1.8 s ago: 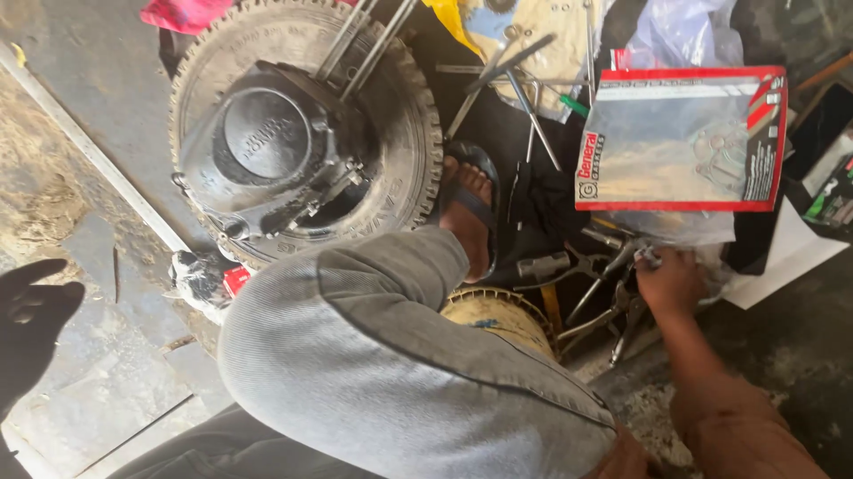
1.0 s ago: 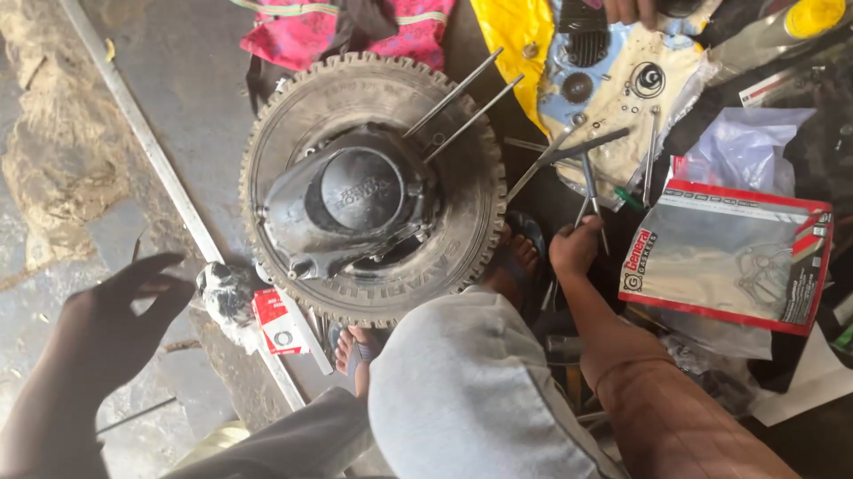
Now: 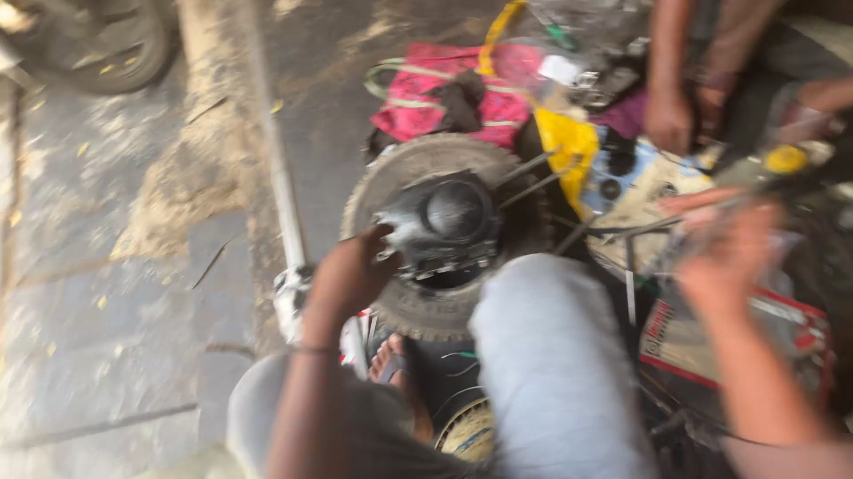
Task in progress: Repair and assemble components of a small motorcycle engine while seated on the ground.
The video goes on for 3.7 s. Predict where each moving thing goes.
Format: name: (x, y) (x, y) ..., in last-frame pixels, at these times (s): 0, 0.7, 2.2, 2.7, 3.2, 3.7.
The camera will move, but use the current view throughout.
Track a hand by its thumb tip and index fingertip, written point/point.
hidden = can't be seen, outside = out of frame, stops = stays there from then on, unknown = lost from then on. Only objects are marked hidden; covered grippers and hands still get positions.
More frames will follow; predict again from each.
steel T-handle socket wrench: (706, 226) (434, 195) (406, 188) (390, 213) (390, 202) (379, 198)
left hand: (402, 260)/(390, 230) (411, 231)/(410, 224) (401, 220)/(401, 215) (397, 234)/(393, 238) unknown
right hand: (687, 224)/(688, 216) (382, 209)/(377, 204) (372, 210)/(384, 194) (375, 227)/(368, 218) (375, 218)/(376, 216) (363, 202)/(371, 200)

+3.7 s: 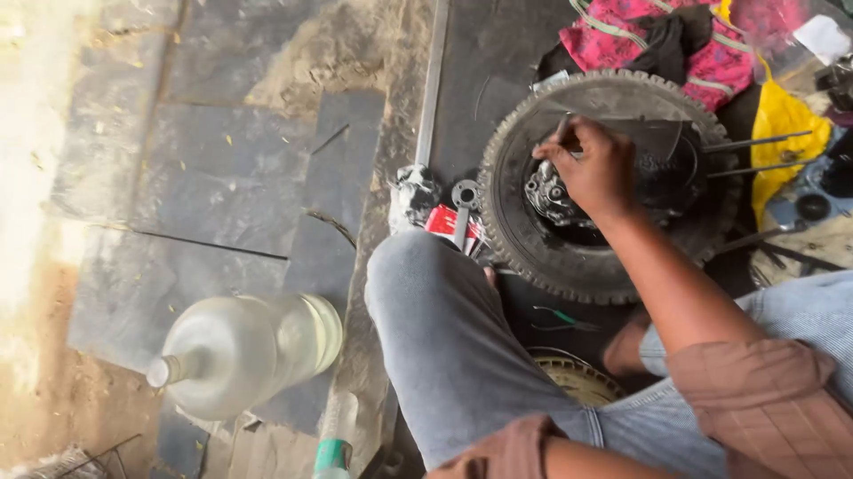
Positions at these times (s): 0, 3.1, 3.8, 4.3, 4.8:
steel T-handle socket wrench: (562, 137) (521, 153) (606, 146) (595, 151) (588, 155)
right hand: (544, 137)/(554, 137) (536, 173)/(515, 155) (620, 146)/(621, 123) (605, 144)/(541, 134) (589, 168)/(591, 131)

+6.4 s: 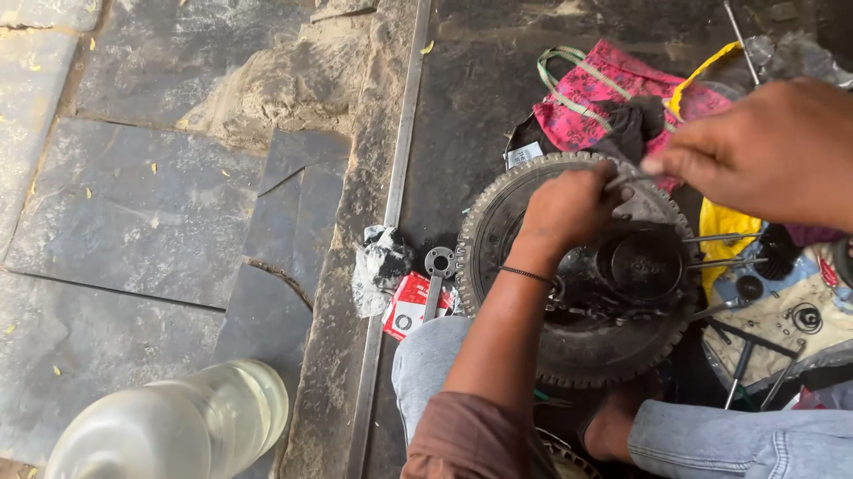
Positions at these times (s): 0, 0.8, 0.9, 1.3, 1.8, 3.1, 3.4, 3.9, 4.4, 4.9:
steel T-handle socket wrench: (640, 177) (617, 183) (605, 181) (615, 173) (609, 167) (619, 185) (609, 179) (593, 187) (606, 195) (613, 198)
left hand: (623, 200)/(617, 186) (610, 196)/(598, 186) (604, 192)/(595, 170) (621, 190)/(602, 166) (604, 188)/(592, 166) (611, 197)/(596, 180) (609, 200)/(601, 182) (606, 210)/(593, 198) (593, 207)/(580, 201) (577, 209)/(565, 214)

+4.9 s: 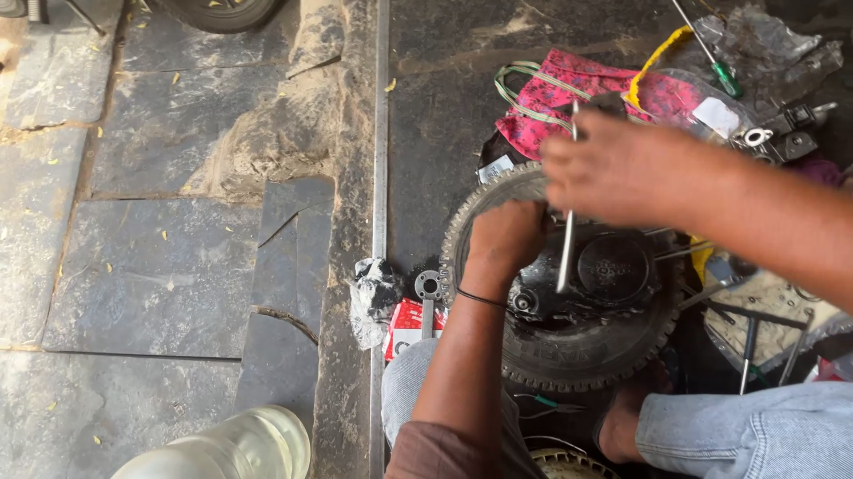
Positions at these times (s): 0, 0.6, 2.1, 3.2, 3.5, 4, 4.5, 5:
steel T-handle socket wrench: (569, 206) (656, 203) (647, 171) (652, 191) (650, 184) (649, 184) (596, 178) (577, 159)
left hand: (544, 220)/(535, 226) (626, 218)/(615, 210) (639, 203)/(627, 187) (621, 219)/(625, 205) (621, 214)/(626, 199) (661, 150)/(632, 140) (654, 172)/(649, 149) (626, 151)/(576, 110)
right hand: (582, 197)/(573, 191) (699, 180)/(671, 173) (693, 168)/(625, 143) (714, 161)/(699, 157) (669, 184)/(686, 183) (665, 218)/(670, 191) (715, 240)/(724, 212) (722, 235)/(728, 206)

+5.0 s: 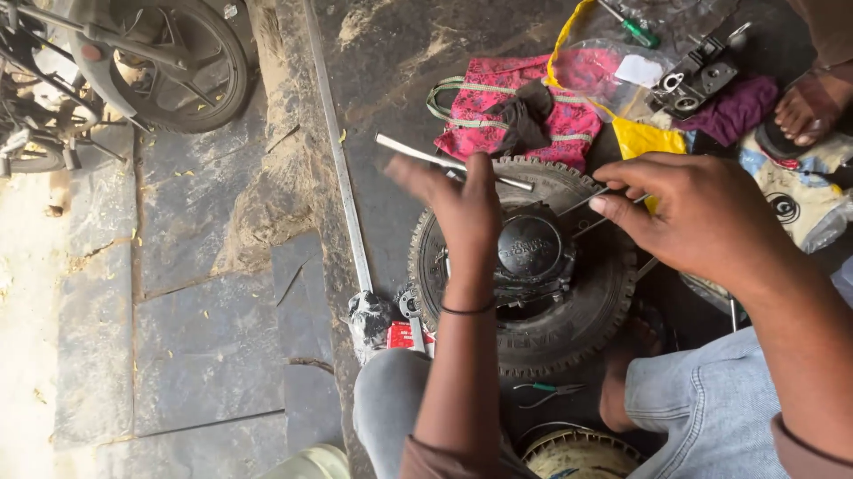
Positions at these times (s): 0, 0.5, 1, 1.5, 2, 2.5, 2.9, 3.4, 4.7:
steel T-handle socket wrench: (456, 168) (479, 154) (461, 165) (474, 150) (480, 151) (488, 159) (487, 153) (479, 161) (478, 156)
left hand: (496, 148)/(441, 122) (492, 156)/(480, 111) (461, 146)/(441, 134) (506, 158)/(488, 126) (482, 144)/(473, 106) (520, 139)/(504, 148) (497, 141)/(487, 112) (503, 147)/(495, 138) (452, 106)/(462, 131)
right hand: (597, 206)/(600, 175) (598, 215)/(602, 176) (600, 216)/(601, 176) (590, 229)/(596, 185) (587, 231)/(590, 185) (587, 232)/(592, 184) (590, 231)/(591, 185) (582, 237)/(581, 191) (575, 239)/(577, 195)

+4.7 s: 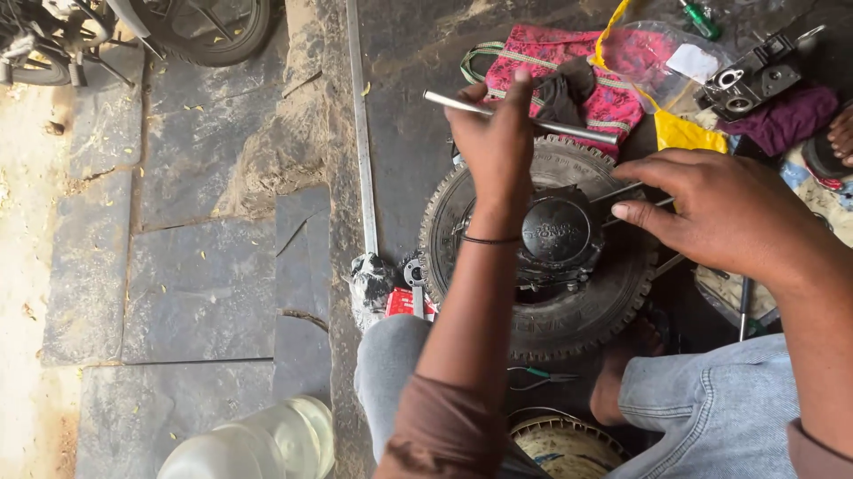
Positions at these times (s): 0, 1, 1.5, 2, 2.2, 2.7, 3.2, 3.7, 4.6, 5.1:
steel T-handle socket wrench: (520, 122) (548, 118) (519, 113) (514, 117) (531, 117) (509, 102) (516, 114) (534, 116) (518, 91) (535, 104)
left hand: (502, 65)/(507, 95) (554, 57)/(567, 88) (603, 99)/(571, 108) (532, 68)/(524, 65) (576, 77)/(583, 71) (557, 110)/(543, 81) (544, 85)/(557, 63) (539, 101)/(560, 72) (501, 71)/(521, 55) (578, 86)/(577, 70)
right hand: (609, 217)/(618, 173) (594, 158)/(600, 106) (718, 106)/(717, 109) (687, 95)/(689, 109) (695, 103)/(690, 111) (705, 107)/(698, 109) (704, 108)/(692, 110) (697, 103)/(689, 106) (674, 91)/(683, 105) (672, 92)/(683, 106)

